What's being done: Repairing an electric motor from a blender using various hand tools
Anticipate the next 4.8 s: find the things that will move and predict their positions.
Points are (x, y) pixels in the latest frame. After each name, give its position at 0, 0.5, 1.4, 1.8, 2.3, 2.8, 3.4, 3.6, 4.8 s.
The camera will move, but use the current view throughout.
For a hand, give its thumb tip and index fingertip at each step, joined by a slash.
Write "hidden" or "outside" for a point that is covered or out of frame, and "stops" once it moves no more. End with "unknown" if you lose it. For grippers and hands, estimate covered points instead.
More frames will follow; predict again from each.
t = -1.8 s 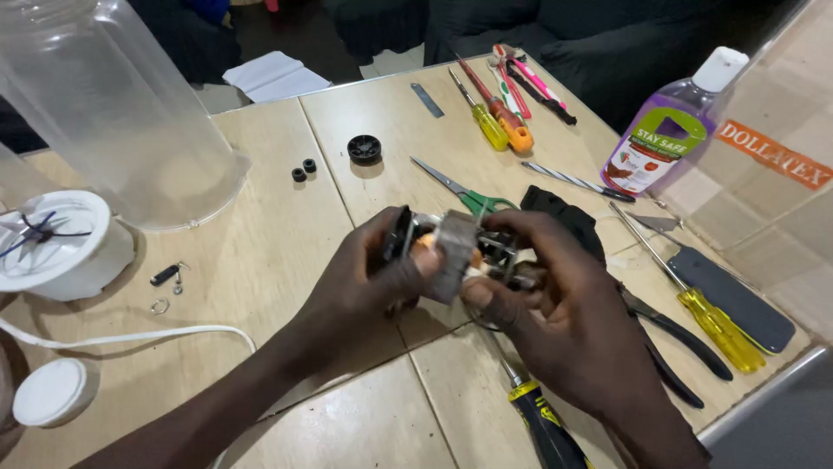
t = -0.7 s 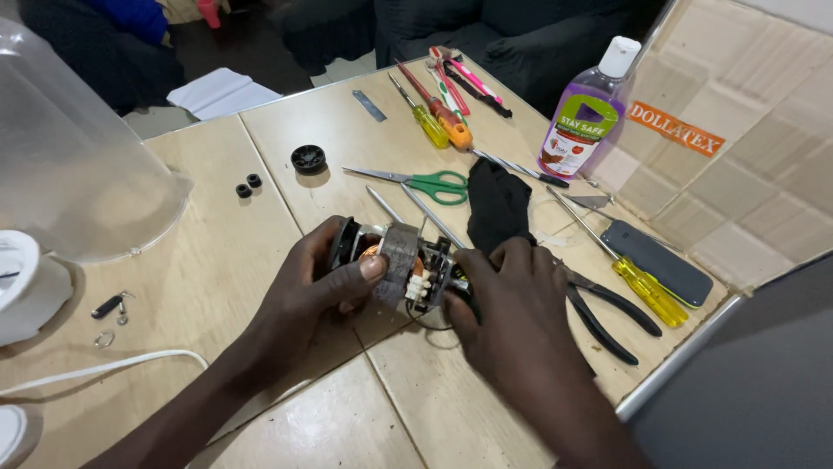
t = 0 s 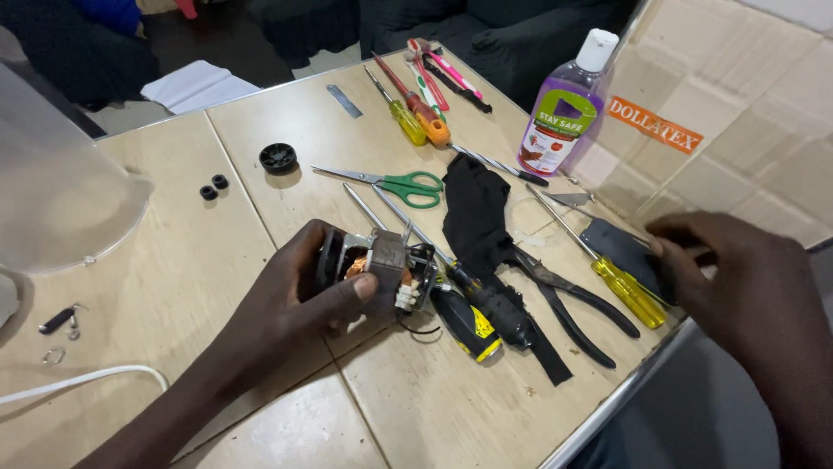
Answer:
blender electric motor: (383, 275) (392, 282) (400, 323) (403, 323) (403, 337) (384, 336) (386, 337) (388, 337) (388, 345)
thin metal rod: hidden hidden hidden hidden (551, 346) (526, 359) (522, 332) (519, 331) (474, 343)
left hand: (373, 279)/(346, 276) (383, 323)/(365, 262) (373, 370)/(369, 296) (390, 400)/(378, 257) (411, 397)/(409, 294) (369, 387)/(398, 293) (384, 394)/(398, 303) (386, 388)/(397, 301) (390, 397)/(396, 310)
right hand: (655, 250)/(645, 233) (583, 214)/(584, 218) (581, 188)/(590, 182) (651, 237)/(655, 222) (551, 361)/(523, 365) (467, 352)/(461, 351) (474, 335)/(463, 335) (460, 336)/(453, 339) (480, 380)/(456, 350)

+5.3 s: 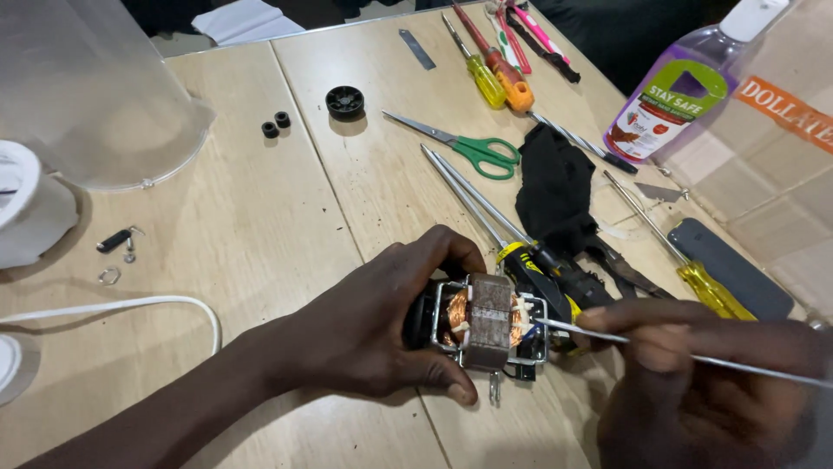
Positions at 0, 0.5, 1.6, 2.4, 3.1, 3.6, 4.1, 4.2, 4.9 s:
blender electric motor: (488, 322) (491, 323) (502, 312) (500, 317) (496, 314) (482, 321) stops
thin metal rod: (690, 356) (692, 335) (735, 324) (708, 318) (689, 354) (708, 362) (701, 378) (659, 379) (715, 370)
left hand: (478, 405)/(476, 285) (485, 393)/(503, 278) (504, 360)/(519, 271) (485, 353)/(514, 273) (481, 351)/(510, 272) (495, 380)/(459, 286) (500, 381)/(489, 288) stops
right hand: (663, 335)/(672, 341) (634, 307)/(637, 319) (674, 301)/(687, 311) (591, 312)/(623, 319) (592, 341)/(617, 337) (631, 339)/(676, 332) (576, 339)/(611, 328) (571, 341)/(562, 343) (610, 337)/(611, 339)

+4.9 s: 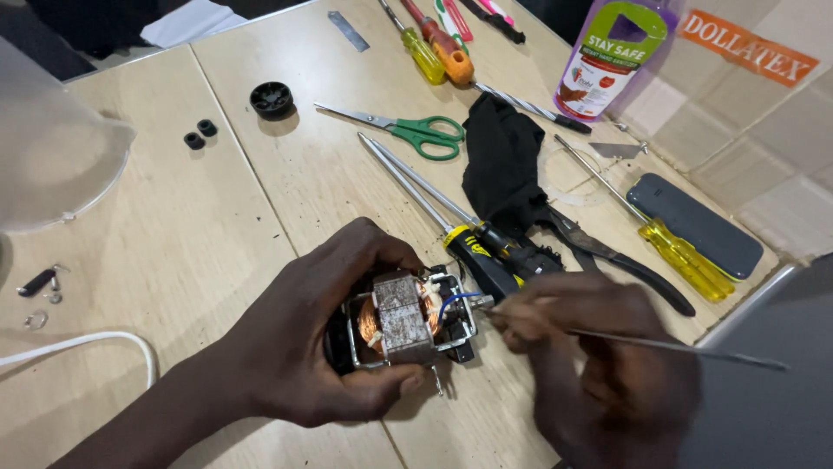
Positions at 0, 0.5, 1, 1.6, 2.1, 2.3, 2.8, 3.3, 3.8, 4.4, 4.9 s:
blender electric motor: (404, 319) (398, 320) (390, 327) (392, 322) (392, 325) (389, 325) (384, 330) (384, 352) (401, 330) (418, 317) (453, 348)
thin metal rod: (638, 340) (557, 335) (505, 333) (535, 328) (540, 29) (466, 23) (461, 58) (570, 322) (504, 348) hidden hidden
left hand: (420, 373)/(416, 278) (413, 375)/(414, 281) (404, 379)/(417, 287) (406, 375)/(418, 285) (399, 381)/(417, 288) (385, 380)/(411, 288) (392, 385)/(408, 292) (358, 468)/(380, 281) (336, 420)/(352, 307) (340, 351)/(376, 284) (364, 387)/(397, 292)
right hand: (531, 316)/(534, 318) (600, 309)/(545, 290) (484, 335)/(475, 284) (547, 327)/(544, 313) (531, 59)/(520, 58) (465, 52)/(443, 31) (438, 84)/(491, 100) (505, 347)/(498, 289) (443, 377)/(461, 327) (449, 366)/(473, 346) (509, 423)/(516, 242)

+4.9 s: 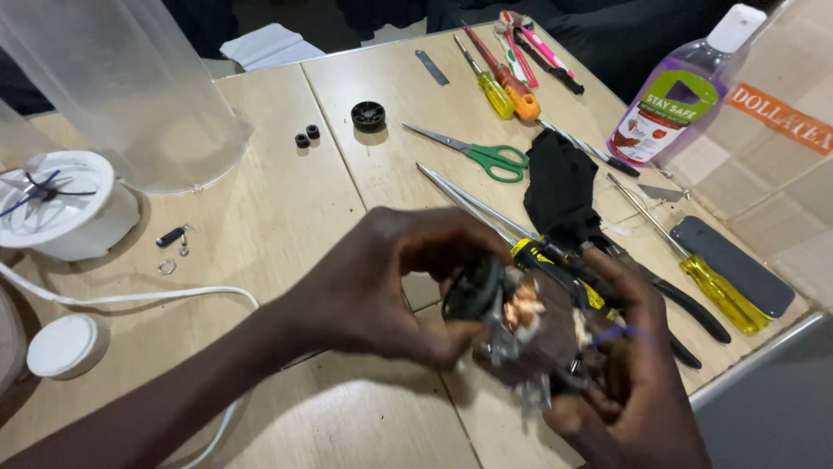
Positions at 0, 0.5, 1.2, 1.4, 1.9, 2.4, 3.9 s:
blender electric motor: (534, 328) (533, 378) (523, 382) (565, 406) (576, 411) (572, 383) (489, 327)
thin metal rod: hidden hidden (582, 343) hidden hidden hidden (449, 218)
black needle-nose pliers: (644, 275) (644, 275) (644, 275) (644, 275) (644, 275) (644, 275) (623, 265)
left hand: (474, 339)/(510, 268) (545, 434)/(558, 298) (524, 385)/(565, 317) (548, 340)/(533, 360) (605, 398)/(554, 371) (560, 369)/(527, 332) (468, 246)/(468, 286)
right hand: (567, 407)/(583, 255) (507, 418)/(527, 292) (583, 353)/(521, 384) (558, 332)/(525, 354) (496, 401)/(514, 392) (543, 358)/(559, 321) (647, 308)/(624, 280)

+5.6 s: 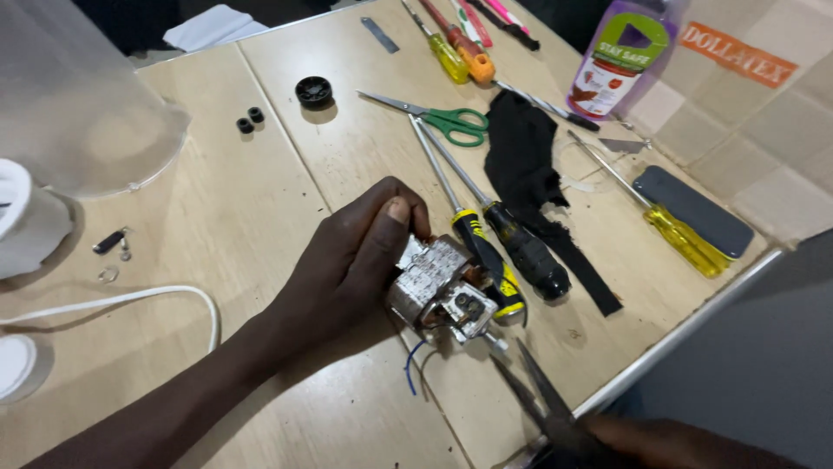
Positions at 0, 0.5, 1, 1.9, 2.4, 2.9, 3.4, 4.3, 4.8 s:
blender electric motor: (435, 283) (438, 288) (440, 286) (416, 257) stops
black needle-nose pliers: hidden (566, 410) (574, 409) (559, 341) (562, 337) (562, 334) (565, 341) (607, 340) (591, 357)
left hand: (407, 206)/(423, 245) (410, 213)/(427, 249) (412, 210)/(427, 245) (378, 188)/(401, 222) (377, 188)/(396, 221) (373, 186)/(389, 224) (374, 190)/(392, 225) (378, 194)/(393, 233) (381, 189)/(396, 231)

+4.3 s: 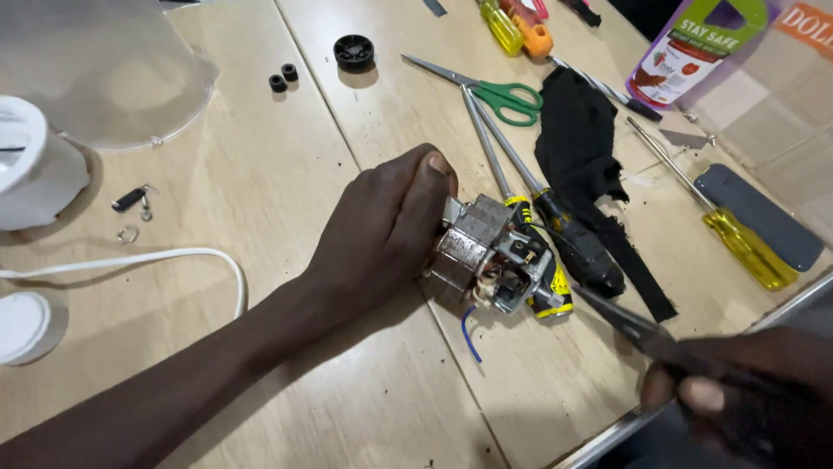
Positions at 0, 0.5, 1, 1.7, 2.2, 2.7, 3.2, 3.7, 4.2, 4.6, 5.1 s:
blender electric motor: (474, 249) (473, 244) (480, 247) (476, 239) (471, 232) (471, 241) (469, 241) (475, 249) (481, 258) (491, 309) (479, 294)
black needle-nose pliers: (657, 344) (645, 361) (624, 356) (618, 348) (616, 330) (615, 332) (612, 335) (636, 284) (610, 248) (599, 243) (599, 243)
left hand: (440, 162)/(445, 208) (442, 157)/(448, 207) (451, 161)/(454, 203) (447, 154)/(451, 198) (440, 151)/(439, 194) (437, 163)/(439, 199) (430, 158)/(435, 205) (433, 165)/(424, 216) (436, 176)/(437, 214) (473, 248)/(476, 206) (471, 221)/(495, 205)
right hand: (687, 377)/(655, 406) (673, 391)/(654, 429) (656, 395)/(635, 438) (643, 381)/(628, 418) (621, 356)/(663, 398) (625, 357)/(660, 397) (620, 360)/(655, 394) (643, 312)/(681, 338) (618, 306)/(618, 245) (451, 374)/(495, 193) (439, 340)/(499, 215)

